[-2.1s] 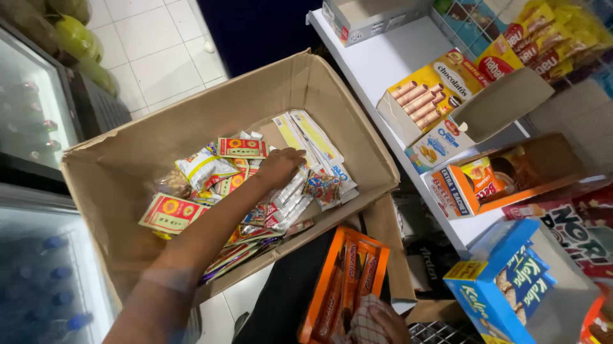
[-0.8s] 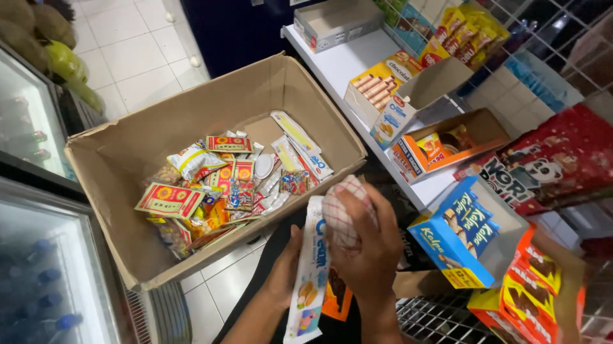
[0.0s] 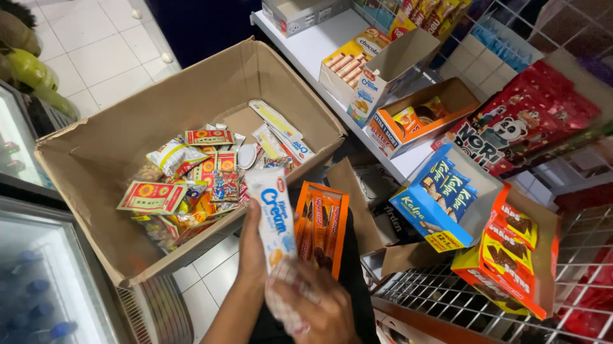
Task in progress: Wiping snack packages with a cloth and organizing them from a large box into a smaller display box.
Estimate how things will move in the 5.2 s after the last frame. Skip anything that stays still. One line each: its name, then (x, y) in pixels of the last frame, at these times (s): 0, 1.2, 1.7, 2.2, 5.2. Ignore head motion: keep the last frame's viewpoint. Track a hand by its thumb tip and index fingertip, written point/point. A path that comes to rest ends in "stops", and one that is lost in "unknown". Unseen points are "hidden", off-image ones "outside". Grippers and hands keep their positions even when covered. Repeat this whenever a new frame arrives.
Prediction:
red-and-white checkered cloth: (290, 298) (299, 314) (313, 296) (327, 301) hidden
white Cream biscuit pack: (275, 234) (301, 268) (311, 242) (316, 260) (400, 47)
left hand: (252, 203)/(277, 194) (307, 231)/(314, 209) (309, 248)/(314, 206) (306, 231)/(317, 213) (289, 135)/(294, 129)
right hand: (293, 298)/(283, 277) (288, 314)/(283, 301) (305, 301)/(318, 275) (320, 307)/(336, 269) unknown

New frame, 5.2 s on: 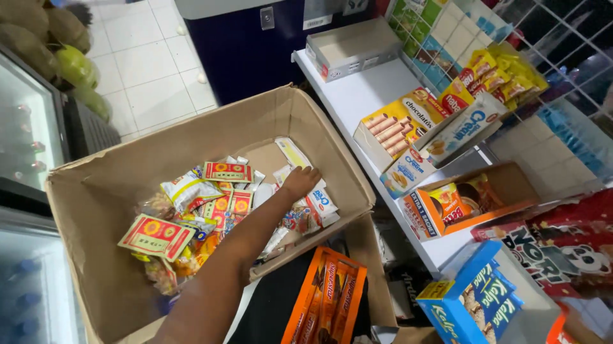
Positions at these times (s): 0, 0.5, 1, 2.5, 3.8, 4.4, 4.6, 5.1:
white Cream biscuit pack: (295, 156) (306, 159) (321, 325) outside outside outside outside outside
left hand: (311, 181)/(317, 176) (306, 170)/(310, 150) (317, 264)/(352, 253) (271, 308)/(303, 293) (292, 338)/(316, 297) (300, 337)/(325, 311) outside/(319, 322) outside

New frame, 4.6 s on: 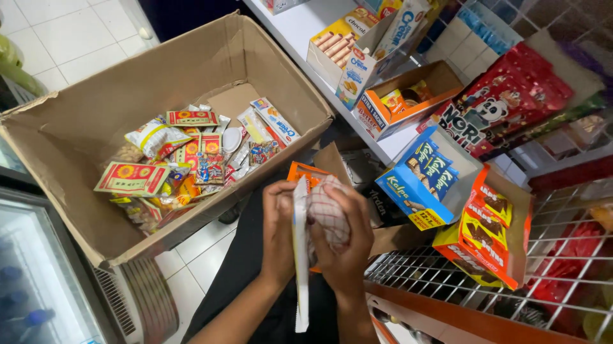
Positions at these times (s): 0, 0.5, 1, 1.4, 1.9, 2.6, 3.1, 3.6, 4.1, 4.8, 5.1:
red-and-white checkered cloth: (329, 212) (325, 266) (354, 267) (358, 270) (353, 272) (347, 275) (339, 272) (333, 254) (362, 197) (378, 211) (288, 279)
white Cream biscuit pack: (301, 253) (321, 226) outside (400, 14) (395, 25) (390, 32) stops
white Cream biscuit pack: (255, 126) (255, 126) (255, 126) (255, 126) (255, 126) (255, 126) (255, 126) (252, 103) (331, 206) (333, 238) (305, 200)
left hand: (282, 200)/(297, 187) (334, 249)/(319, 200) (381, 4)/outside outside outside (250, 131)/(259, 123) (252, 135)/(257, 133) (244, 125)/(240, 105) (314, 238)/(327, 198) (327, 243)/(342, 217) (289, 206)/(302, 189)
right hand: (313, 225)/(328, 194) (309, 258)/(332, 228) (340, 273)/(359, 247) (345, 272)/(365, 252) unknown

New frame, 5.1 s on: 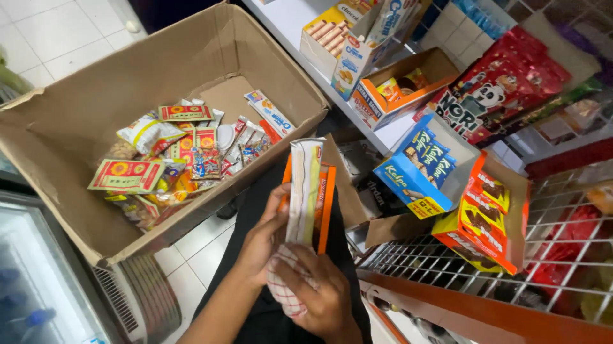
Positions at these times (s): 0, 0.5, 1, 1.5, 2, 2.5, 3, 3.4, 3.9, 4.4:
red-and-white checkered cloth: (290, 278) (320, 240) (313, 276) (321, 285) (337, 195) (292, 266) (278, 254) (326, 188) (287, 265) (288, 273)
white Cream biscuit pack: (304, 199) (309, 225) (295, 212) (275, 215) (308, 233) (284, 204) (286, 203) (302, 228) (286, 211) (297, 214)
left hand: (289, 205)/(302, 188) (298, 219)/(319, 199) (295, 211)/(294, 186) (254, 189)/(280, 175) (290, 214)/(312, 194) (256, 192)/(267, 162) (258, 197)/(278, 169) (284, 215)/(298, 185) (258, 193)/(273, 168) (244, 209)/(295, 182)
right hand: (285, 287)/(277, 261) (308, 244)/(319, 216) (294, 281)/(316, 248) (313, 283)/(319, 257) (325, 192)/(339, 167) (282, 273)/(279, 249) (278, 250)/(274, 236) (313, 192)/(322, 167) (277, 278)/(276, 247) (280, 276)/(273, 255)

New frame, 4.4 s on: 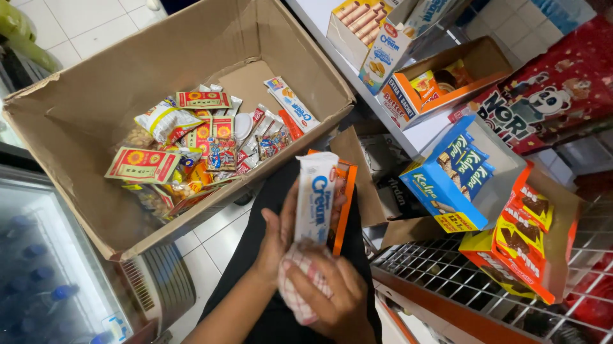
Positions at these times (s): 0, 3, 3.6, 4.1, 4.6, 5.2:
red-and-white checkered cloth: (304, 282) hidden hidden (375, 216) (311, 230) (303, 234)
white Cream biscuit pack: (314, 210) (426, 11) stops
white Cream biscuit pack: (291, 104) (291, 104) (292, 94) (245, 66) (331, 169) (347, 172)
left hand: (258, 210)/(315, 178) (302, 111)/(292, 117) (304, 109)/(300, 119) (254, 95)/(255, 93) (306, 198)/(324, 194) (294, 184)/(316, 169)

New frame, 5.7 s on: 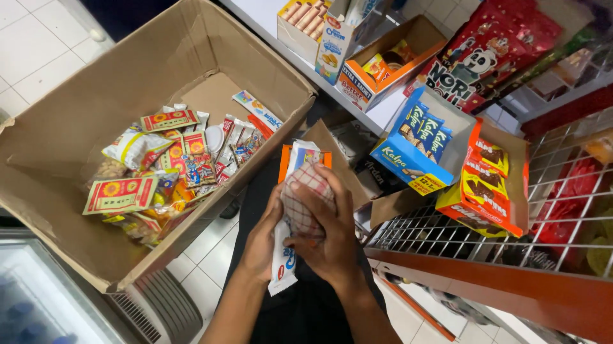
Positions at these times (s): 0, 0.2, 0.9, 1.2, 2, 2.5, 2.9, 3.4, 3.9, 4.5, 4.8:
red-and-white checkered cloth: (306, 199) (308, 200) (350, 178) (295, 273) (348, 210) (320, 251) (337, 230) (324, 254) (309, 260) (313, 267) (351, 265)
white Cream biscuit pack: (290, 220) (293, 219) (305, 232) (276, 207) (314, 227) (312, 199) (310, 203) (327, 224) (302, 212) (316, 208) (291, 214)
left hand: (280, 201)/(298, 179) (280, 202)/(297, 178) (295, 214)/(310, 192) (260, 193)/(268, 164) (306, 219)/(317, 189) (293, 198)/(301, 170) (302, 199)/(302, 172) (304, 217)/(326, 195) (289, 198)/(317, 192) (303, 208)/(315, 183) (280, 195)/(296, 176)
right hand: (283, 234)/(302, 185) (288, 222)/(295, 188) (330, 192)/(340, 165) (289, 289)/(282, 272) (340, 225)/(347, 198) (311, 262)/(307, 248) (328, 249)/(330, 224) (320, 263)/(324, 241) (302, 271)/(301, 250) (307, 279)/(306, 257) (339, 281)/(340, 248)

